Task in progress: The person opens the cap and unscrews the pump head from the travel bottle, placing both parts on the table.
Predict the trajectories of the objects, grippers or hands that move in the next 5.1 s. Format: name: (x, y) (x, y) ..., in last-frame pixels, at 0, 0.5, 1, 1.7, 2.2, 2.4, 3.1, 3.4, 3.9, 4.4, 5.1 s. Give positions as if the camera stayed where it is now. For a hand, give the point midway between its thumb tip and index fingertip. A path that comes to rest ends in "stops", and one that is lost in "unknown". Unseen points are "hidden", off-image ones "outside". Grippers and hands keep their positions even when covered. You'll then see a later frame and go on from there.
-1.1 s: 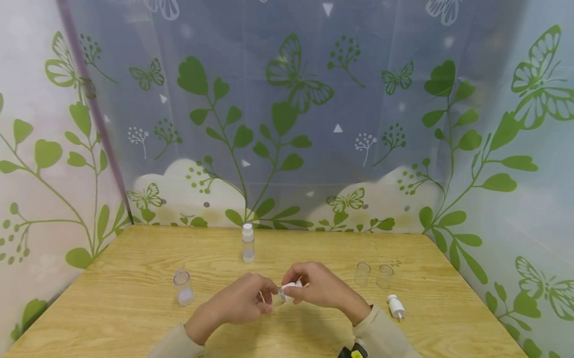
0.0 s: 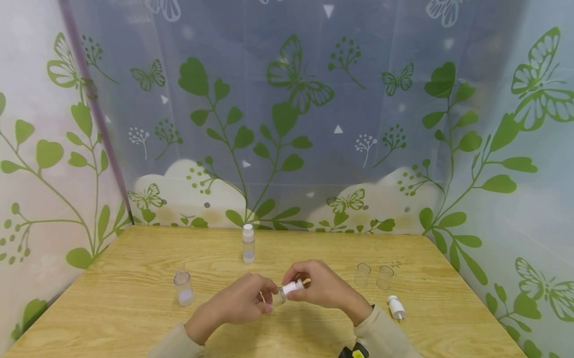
white pump head: (292, 287) (292, 288) (293, 287) (304, 281) (316, 284) (321, 288) (345, 288) (351, 290) (364, 295) (369, 300) (368, 305)
right hand: (285, 285) (285, 285) (286, 286) (296, 282) (308, 287) (313, 289) (335, 289) (342, 289) (355, 290) (358, 291) (357, 296)

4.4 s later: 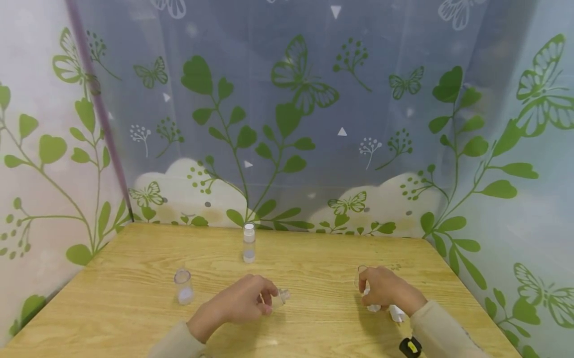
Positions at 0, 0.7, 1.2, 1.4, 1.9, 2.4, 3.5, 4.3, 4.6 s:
clear travel bottle body: (274, 298) (274, 298) (274, 296) (275, 297) (275, 300) (275, 300) (245, 274) (218, 291) (215, 295)
left hand: (276, 298) (276, 298) (277, 296) (276, 297) (276, 299) (276, 299) (252, 275) (221, 278) (219, 281)

